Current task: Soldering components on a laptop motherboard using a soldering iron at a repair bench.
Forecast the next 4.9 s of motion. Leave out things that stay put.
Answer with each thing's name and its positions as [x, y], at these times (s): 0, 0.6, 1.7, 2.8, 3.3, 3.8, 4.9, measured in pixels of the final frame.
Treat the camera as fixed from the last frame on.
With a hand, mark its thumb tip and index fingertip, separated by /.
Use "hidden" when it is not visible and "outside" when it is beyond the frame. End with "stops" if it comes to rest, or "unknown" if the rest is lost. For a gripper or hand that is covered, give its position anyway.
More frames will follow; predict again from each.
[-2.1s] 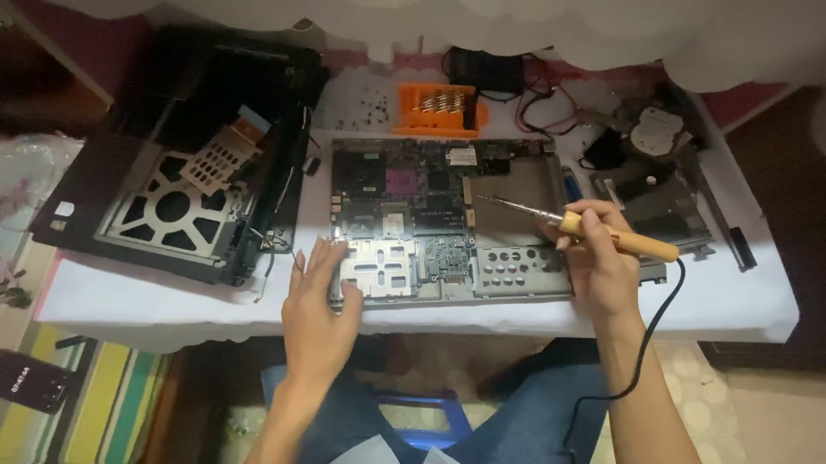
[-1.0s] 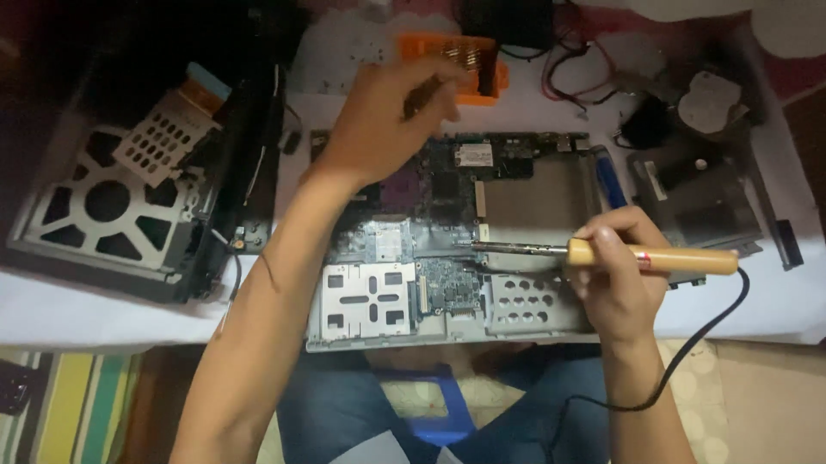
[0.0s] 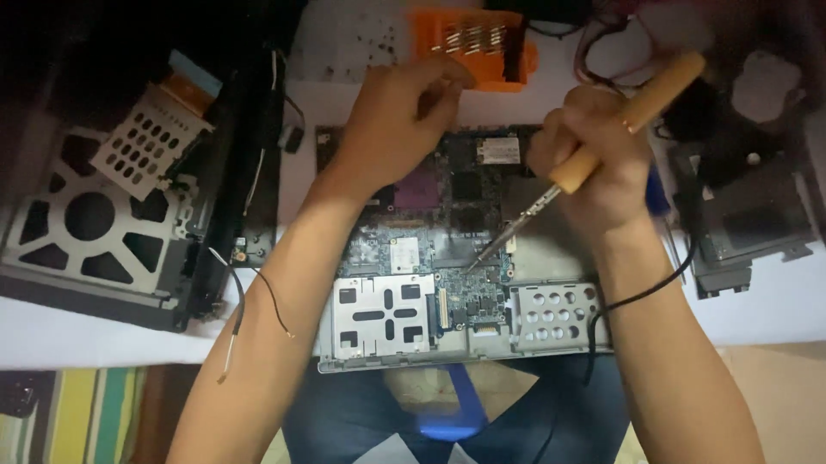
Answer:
soldering iron with wooden handle: [581, 165] [600, 203] [594, 232] [590, 239] [589, 240] [585, 244] [588, 248]
right hand: [562, 116]/[577, 161] [592, 153]/[610, 184] [586, 186]/[600, 221] [581, 194]/[625, 228] [579, 193]/[623, 231] [568, 198]/[615, 234] [571, 205]/[620, 242]

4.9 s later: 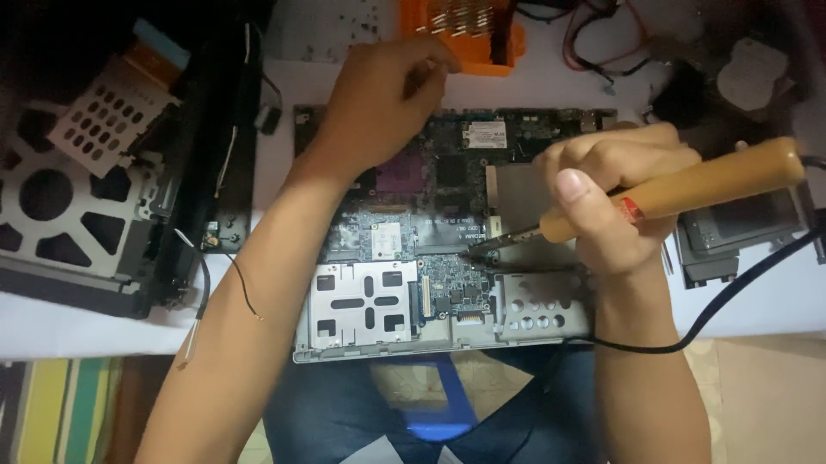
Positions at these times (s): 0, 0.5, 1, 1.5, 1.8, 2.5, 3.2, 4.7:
soldering iron with wooden handle: [576, 220] [580, 221] [584, 223] [574, 224] [574, 224] [571, 220] [515, 227] [504, 189]
right hand: [557, 173]/[609, 215] [568, 175]/[613, 219] [569, 174]/[616, 221] [555, 176]/[603, 222] [555, 178]/[598, 222] [565, 175]/[587, 213] [498, 188]/[525, 223] [491, 173]/[499, 173]

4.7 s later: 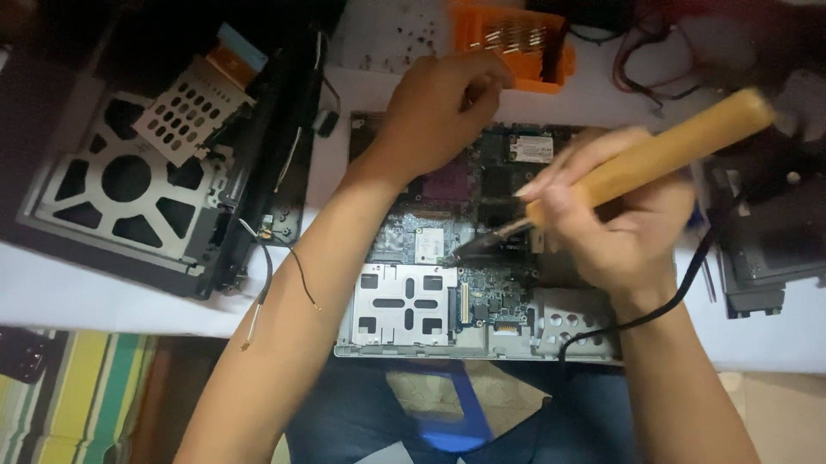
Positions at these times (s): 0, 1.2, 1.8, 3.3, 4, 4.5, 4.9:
soldering iron with wooden handle: [563, 201] [511, 266] [628, 145] [625, 129] [586, 141] [578, 143] [576, 148]
laptop base with motherboard: [496, 242] [496, 242] [496, 242] [498, 226] stops
left hand: [493, 89]/[511, 91] [491, 86]/[505, 90] [494, 85]/[515, 87] [521, 101]/[467, 127] [490, 63]/[480, 93] [488, 65]/[487, 80] [488, 69]/[484, 83]
right hand: [552, 185]/[558, 185] [431, 295]/[456, 290] [615, 101]/[645, 118] [626, 89]/[632, 104] [573, 116]/[583, 126] [567, 114]/[577, 121] [567, 119]/[575, 129]

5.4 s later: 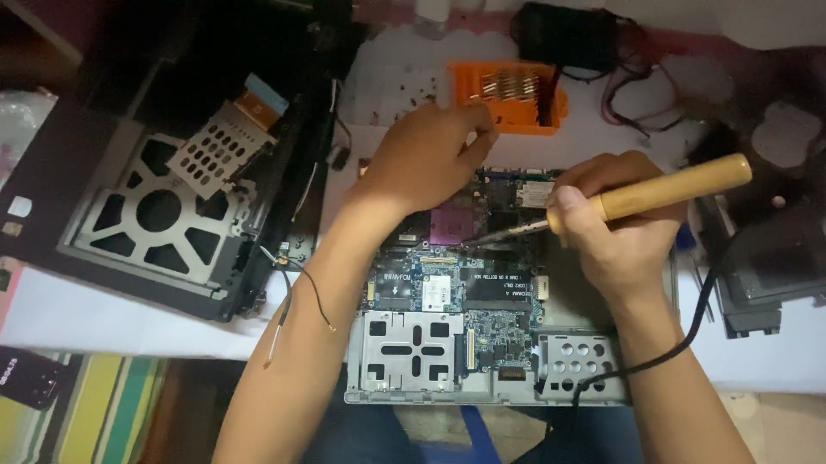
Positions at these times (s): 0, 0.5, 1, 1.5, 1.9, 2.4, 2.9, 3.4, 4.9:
soldering iron with wooden handle: [578, 215] [568, 223] [533, 239] [535, 239] [532, 240] [534, 240] [531, 242] [588, 209] [557, 234]
left hand: [493, 135]/[486, 147] [493, 132]/[487, 146] [492, 129]/[494, 136] [492, 133]/[497, 134] [489, 135]/[491, 144] [490, 134]/[491, 139] [490, 134]/[492, 143] [488, 136]/[489, 148] [485, 121]/[496, 134]
right hand: [560, 189]/[577, 197] [557, 207]/[562, 205] [518, 235]/[520, 229] [521, 236]/[521, 228] [517, 234]/[517, 234] [515, 236]/[518, 235] [514, 240]/[517, 234] [580, 184]/[589, 196] [536, 218]/[547, 224]

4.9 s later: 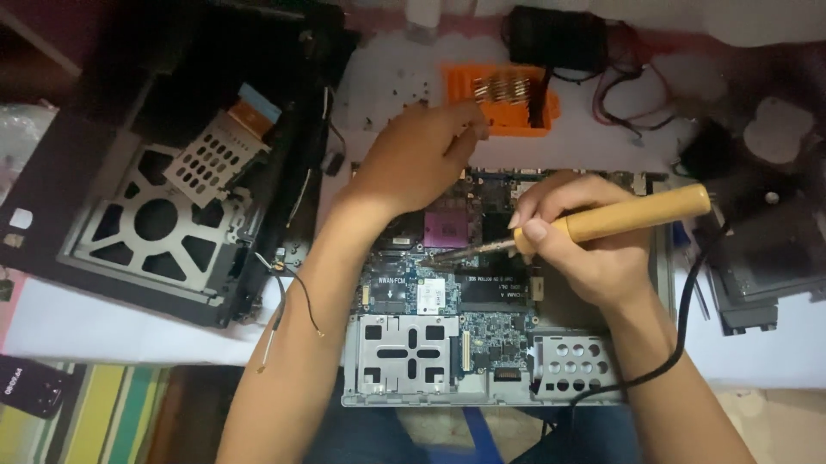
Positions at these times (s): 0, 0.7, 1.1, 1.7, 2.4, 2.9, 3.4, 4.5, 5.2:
soldering iron with wooden handle: [545, 236] [545, 240] [564, 237] [600, 225] [598, 226] [600, 247] [583, 257] [570, 261] [578, 260]
left hand: [472, 126]/[484, 138] [470, 127]/[484, 140] [470, 126]/[483, 144] [477, 140]/[480, 150] [476, 134]/[487, 131] [476, 143]/[485, 145] [498, 162]/[483, 155] [494, 158]/[479, 162] [491, 160]/[479, 162]
right hand: [523, 220]/[534, 226] [523, 222]/[533, 230] [542, 217]/[554, 227] [588, 193]/[593, 204] [587, 190]/[589, 207] [579, 214]/[582, 231] [544, 227]/[554, 252] [537, 237]/[547, 251] [548, 233]/[558, 248]

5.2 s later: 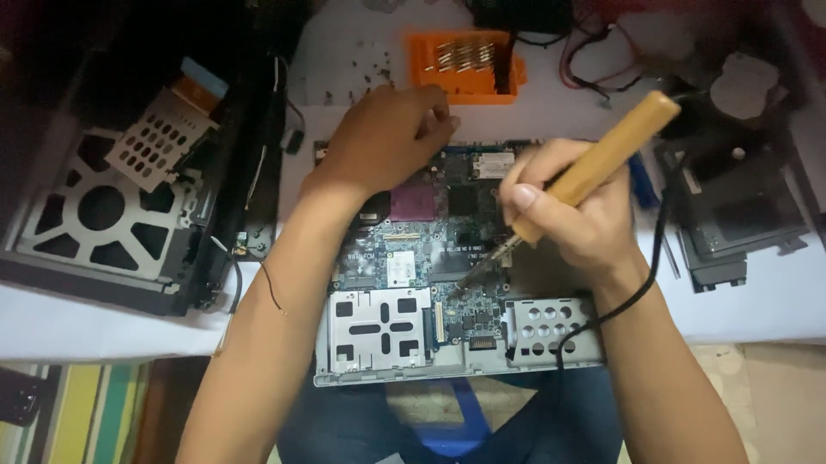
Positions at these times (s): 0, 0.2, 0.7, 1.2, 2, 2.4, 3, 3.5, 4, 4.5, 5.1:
soldering iron with wooden handle: [542, 215] [538, 216] [532, 220] [520, 230] [511, 239] [513, 232] [555, 203] [557, 194] [553, 199] [557, 196] [641, 167]
left hand: [457, 123]/[446, 127] [456, 121]/[445, 127] [459, 121]/[448, 118] [459, 121]/[447, 121] [459, 121]/[446, 123] [458, 122]/[447, 122] [459, 120]/[449, 124] [461, 121]/[450, 119] [460, 122]/[452, 118] [462, 122]/[453, 119] [461, 113]/[460, 101]
right hand: [512, 190]/[523, 205] [508, 194]/[516, 204] [496, 199]/[512, 212] [486, 212]/[503, 224] [470, 234]/[487, 243] [473, 214]/[493, 227] [531, 171]/[537, 187] [525, 157]/[526, 190] [515, 169]/[527, 194] [516, 165]/[527, 197] [647, 120]/[644, 144]

